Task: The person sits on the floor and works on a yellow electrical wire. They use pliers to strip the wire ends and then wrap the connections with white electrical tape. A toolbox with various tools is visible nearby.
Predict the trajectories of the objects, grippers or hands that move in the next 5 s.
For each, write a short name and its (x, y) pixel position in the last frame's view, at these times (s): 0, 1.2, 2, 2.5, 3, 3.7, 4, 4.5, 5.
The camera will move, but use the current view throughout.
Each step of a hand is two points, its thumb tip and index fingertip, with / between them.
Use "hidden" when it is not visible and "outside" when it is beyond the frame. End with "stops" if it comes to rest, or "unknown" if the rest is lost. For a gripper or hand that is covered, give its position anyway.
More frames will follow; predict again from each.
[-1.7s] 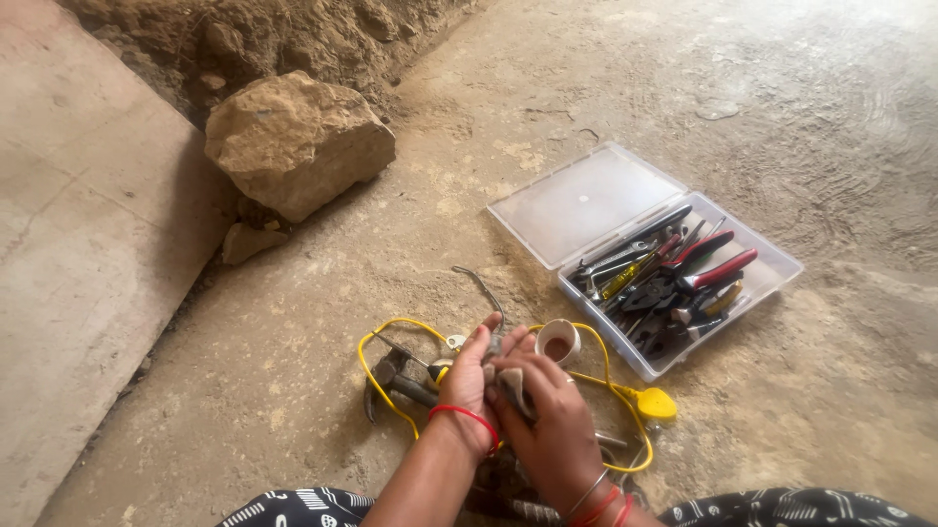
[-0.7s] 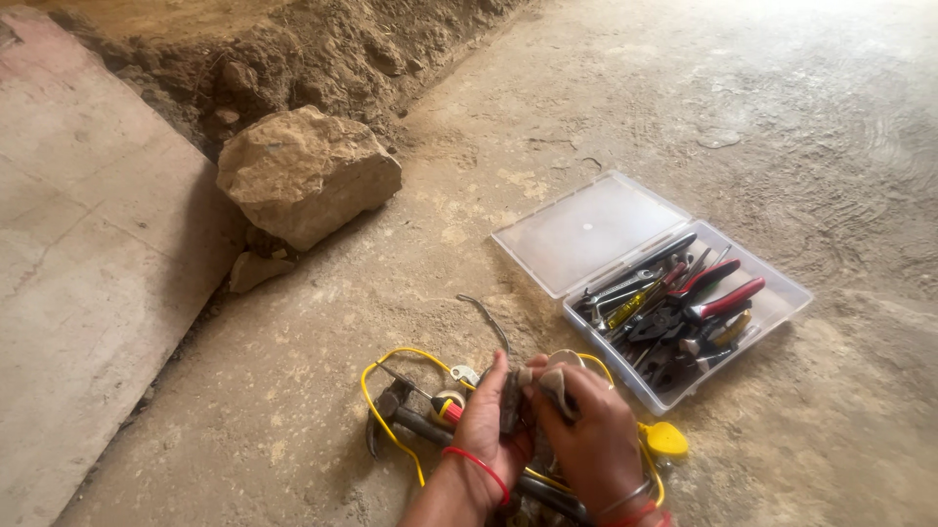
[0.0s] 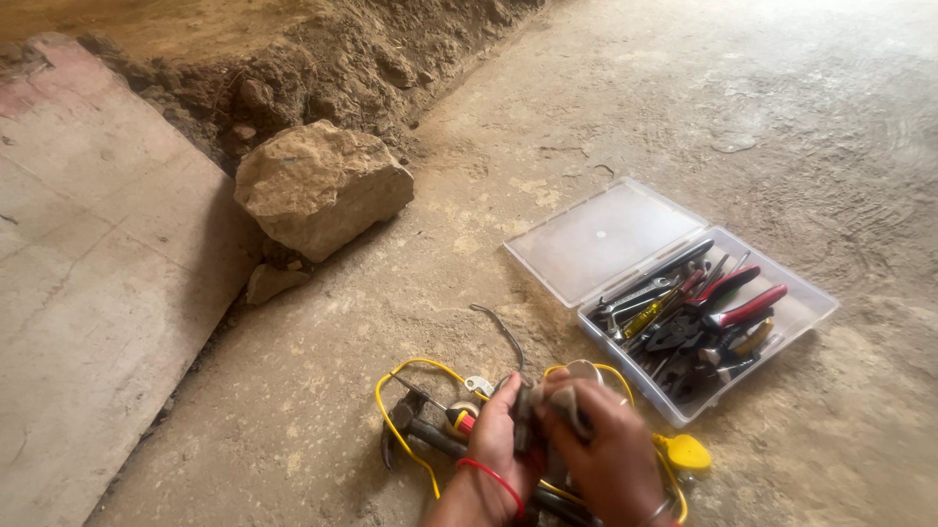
dirty grey cloth rag: (564, 403) (574, 396) (557, 429) (569, 427) (614, 392) (587, 413) (703, 400) (857, 384) (867, 396)
grey metal cylinder piece: (523, 414) (556, 421) (519, 388) (528, 380) (581, 387) (549, 387) (615, 384) (836, 300) hidden
left hand: (513, 374)/(557, 371) (492, 353)/(542, 359) (511, 376)/(513, 356) (526, 377)/(516, 343) (575, 399)/(590, 334) (553, 396)/(554, 372) (563, 389)/(553, 359) (618, 340)/(618, 312) (690, 380)/(685, 354)
right hand: (545, 414)/(548, 398) (567, 403)/(569, 382) (535, 454)/(532, 422) (547, 439)/(546, 426) (600, 401)/(598, 384) (564, 423)/(572, 401) (611, 387)/(621, 398) (831, 317)/(849, 321) (809, 299)/(820, 310)

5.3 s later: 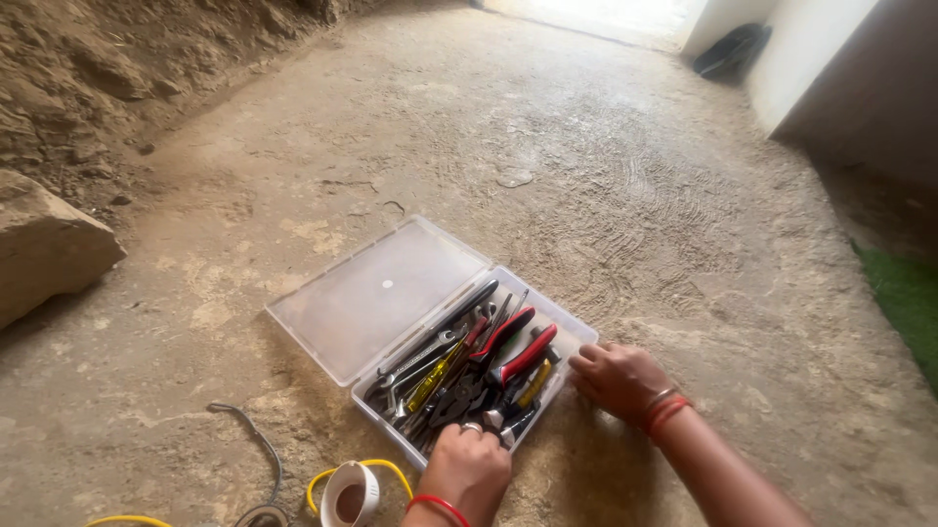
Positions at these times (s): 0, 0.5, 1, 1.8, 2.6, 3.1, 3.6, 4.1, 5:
clear plastic toolbox with tools: (440, 348) (472, 343) (461, 355) (441, 368) stops
dirty grey cloth rag: (628, 436) (637, 452) (569, 454) hidden outside outside outside outside outside
small dark metal socket: hidden hidden hidden hidden hidden (238, 520) outside outside outside
left hand: (496, 470)/(491, 466) (394, 430)/(395, 434) (305, 460)/(312, 455) outside (109, 521)/(100, 490) (237, 497)/outside (213, 521)/(244, 495) (221, 524)/(259, 501) (216, 504)/(257, 498)
right hand: (571, 374)/(587, 369) (543, 451)/(553, 448) (526, 399)/(549, 393) (354, 483)/(398, 457) outside outside/(248, 501) outside outside outside

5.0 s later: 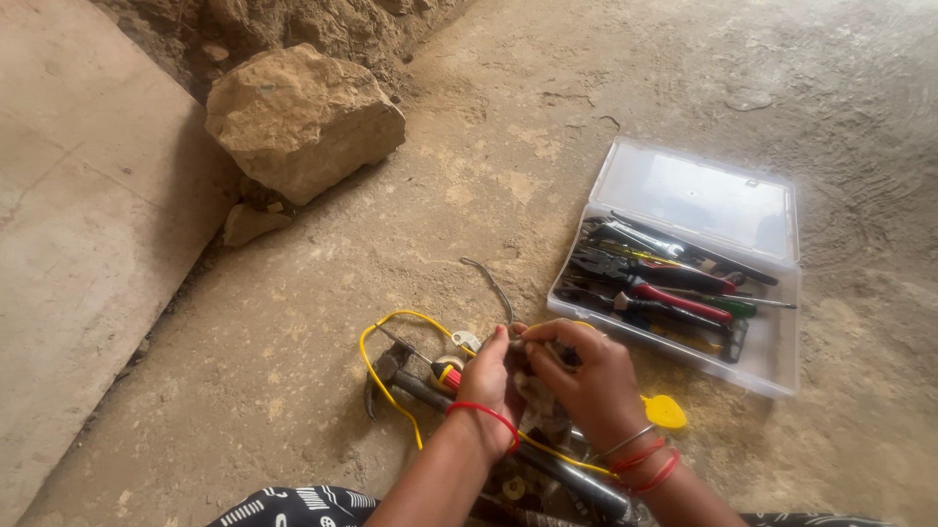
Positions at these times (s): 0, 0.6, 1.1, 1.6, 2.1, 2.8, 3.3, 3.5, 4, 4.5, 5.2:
dirty grey cloth rag: (539, 395) (539, 393) (541, 396) (535, 389) (535, 405) (547, 379) (537, 394) (535, 399) (539, 391) (527, 403) (579, 357)
small dark metal socket: (516, 348) (504, 357) (502, 355) (495, 359) (506, 362) (505, 368) (514, 356) (514, 357) (512, 355) (506, 349) (579, 295)
left hand: (500, 324)/(528, 327) (485, 325)/(511, 338) (501, 326)/(538, 307) (492, 338)/(518, 314) (504, 334)/(540, 316) (504, 346)/(520, 316) (517, 333)/(515, 301) (517, 339)/(513, 303) (511, 337)/(505, 296) (498, 343)/(492, 294) (561, 314)/(573, 295)
right hand: (531, 351)/(532, 334) (525, 361)/(525, 345) (528, 360)/(525, 343) (526, 362)/(523, 351) (523, 360)/(525, 355) (521, 373)/(520, 352) (525, 355)/(527, 345) (527, 346)/(521, 344) (520, 360)/(526, 341) (515, 368)/(518, 357) (585, 299)/(576, 298)

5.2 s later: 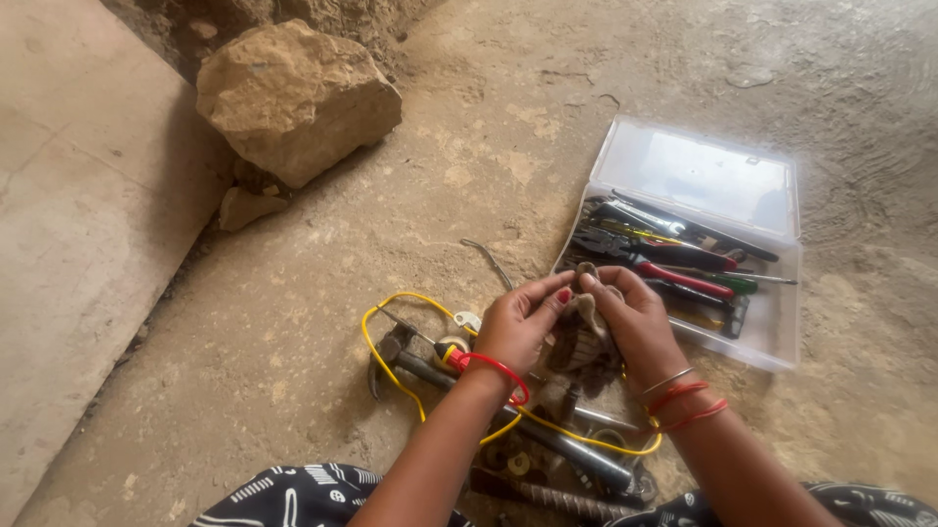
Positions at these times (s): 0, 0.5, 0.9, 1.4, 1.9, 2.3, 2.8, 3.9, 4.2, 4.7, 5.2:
dirty grey cloth rag: (582, 337) (581, 336) (568, 348) (550, 345) (551, 351) (558, 335) (565, 334) (549, 341) (540, 353) (549, 346) (554, 339)
small dark metal socket: (582, 274) (567, 282) (547, 300) (534, 307) (515, 311) (529, 308) (517, 308) (518, 322) (500, 315) (511, 309) (533, 299)
left hand: (564, 293)/(575, 274) (560, 291)/(570, 282) (536, 311)/(545, 300) (522, 311)/(525, 303) (508, 310)/(509, 299) (516, 297)/(516, 292) (498, 297)/(507, 294) (514, 300)/(522, 298) (485, 300)/(502, 295) (492, 293)/(523, 296) (524, 279)/(546, 279)
right hand: (588, 278)/(579, 277) (585, 287)/(579, 292) (575, 298)/(571, 288) (543, 311)/(543, 296) (534, 330)/(529, 315) (537, 315)/(536, 298) (541, 321)/(540, 304) (536, 332)/(532, 318) (538, 335)/(533, 318) (534, 334)/(530, 315) (541, 332)/(551, 304)

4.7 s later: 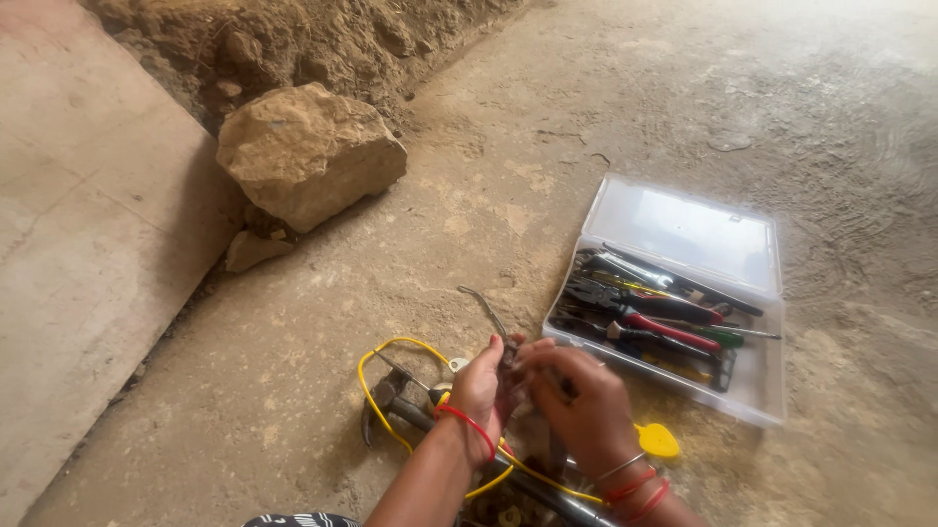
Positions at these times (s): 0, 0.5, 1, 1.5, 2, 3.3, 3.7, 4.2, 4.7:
dirty grey cloth rag: (545, 392) (549, 385) (563, 435) (552, 400) (562, 409) (602, 429) stops
small dark metal socket: (509, 354) (531, 345) (509, 340) (540, 361) (560, 348) (776, 349) (763, 380) (746, 383) hidden
left hand: (491, 338)/(520, 341) (521, 325)/(543, 326) (523, 343)/(522, 327) (536, 378)/(538, 301) (552, 381)/(538, 291) (550, 375)/(548, 331) (543, 379)/(544, 336) (546, 376)/(546, 335) (508, 354)/(499, 321)
right hand: (531, 380)/(527, 361) (538, 378)/(547, 351) (541, 383)/(555, 376) (542, 360)/(547, 349) (558, 354)/(555, 350) (761, 367)/(759, 343) (747, 391)/(756, 370) (740, 395)/(741, 377) (731, 374)/(740, 377)

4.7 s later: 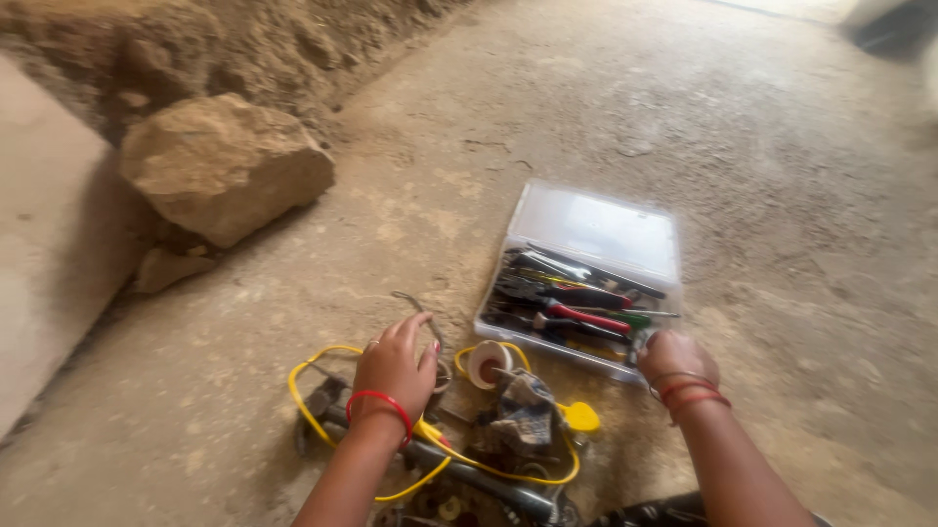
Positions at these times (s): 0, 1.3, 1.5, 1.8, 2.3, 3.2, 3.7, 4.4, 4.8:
dirty grey cloth rag: (523, 411) (514, 422) (510, 404) (470, 421) (440, 385) (442, 390) (449, 381) (457, 383) (437, 389)
white plastic cup-shaped fitting with red center: (490, 365) (492, 371) (492, 351) (441, 377) (430, 384) (423, 390) (418, 393) (445, 376) (422, 388)
left hand: (434, 347)/(425, 316) (389, 345)/(389, 340) (400, 347)/(395, 341) (419, 338)/(453, 369) (426, 337)/(448, 357) (414, 352)/(431, 370) (403, 347)/(427, 363) (430, 341)/(450, 353) (411, 347)/(440, 368)
right hand: (637, 351)/(645, 354) (508, 383)/(506, 377) (513, 361)/(508, 360) (462, 408)/(463, 385) (454, 408)/(447, 391) (440, 440)/(417, 425) (431, 433)/(421, 414) (443, 429)/(435, 410) (443, 427)/(426, 413)

